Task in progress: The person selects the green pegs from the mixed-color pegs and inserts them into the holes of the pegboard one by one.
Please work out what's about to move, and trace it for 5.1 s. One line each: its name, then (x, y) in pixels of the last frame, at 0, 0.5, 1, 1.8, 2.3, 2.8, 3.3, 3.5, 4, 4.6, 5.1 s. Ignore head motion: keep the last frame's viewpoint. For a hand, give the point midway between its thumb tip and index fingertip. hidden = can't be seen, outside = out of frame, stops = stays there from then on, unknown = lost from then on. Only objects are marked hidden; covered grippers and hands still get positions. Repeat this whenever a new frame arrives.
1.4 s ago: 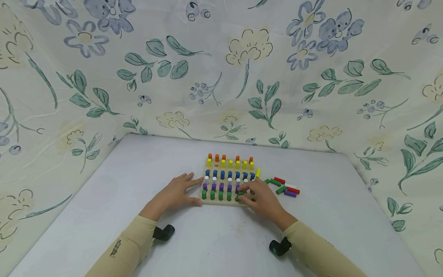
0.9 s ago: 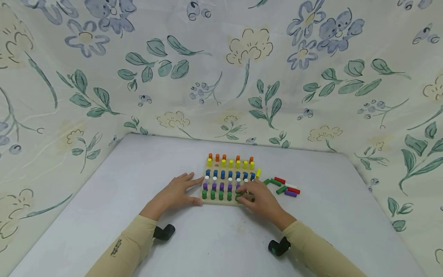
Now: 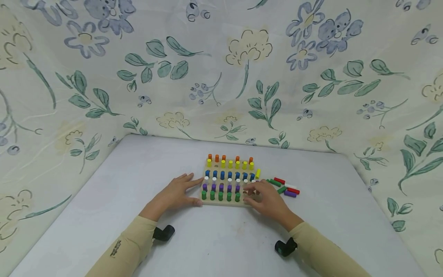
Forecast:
right hand: (232, 194) (241, 189) (245, 187) (252, 181) (252, 181) (255, 177) (257, 176) (257, 176) (254, 183) (254, 186) (251, 186)

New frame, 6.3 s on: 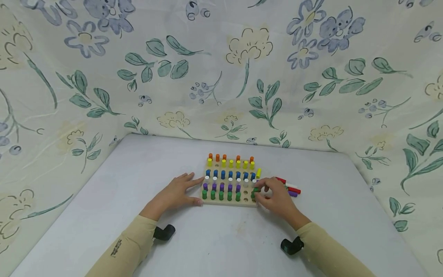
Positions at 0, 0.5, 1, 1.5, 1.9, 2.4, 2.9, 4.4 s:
green peg: (255, 192) (249, 195) stops
right hand: (243, 190) (238, 192) (235, 194) (235, 194) (238, 194) (245, 193) (251, 191) (268, 187)

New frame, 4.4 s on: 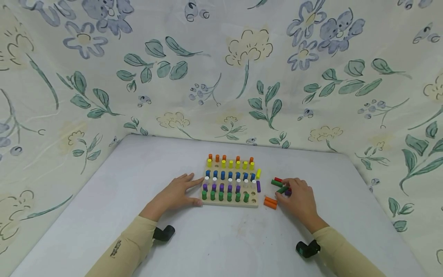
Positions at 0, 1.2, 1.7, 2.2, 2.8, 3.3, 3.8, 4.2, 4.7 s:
green peg: (282, 190) (274, 193) (273, 192) (273, 192) (273, 193) (274, 192) (275, 190) (275, 190) (271, 189)
right hand: (268, 188) (262, 187) (264, 187) (260, 188) (262, 184) (264, 184) (261, 188) (262, 190) (257, 190)

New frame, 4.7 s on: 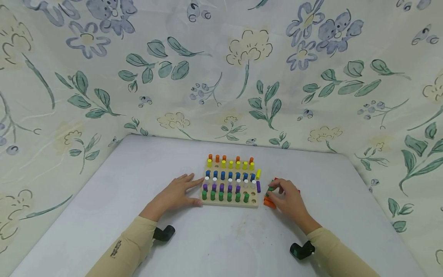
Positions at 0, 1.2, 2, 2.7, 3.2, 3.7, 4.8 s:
green peg: (271, 189) (256, 197) stops
right hand: (257, 189) (245, 195) (246, 193) (259, 185) (261, 183) (260, 180) (255, 180)

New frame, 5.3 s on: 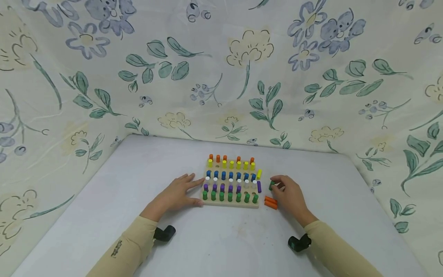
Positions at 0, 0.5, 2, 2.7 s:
green peg: (272, 185) (271, 186) (254, 190) (254, 190)
right hand: (259, 183) (259, 183) (243, 189) (247, 189)

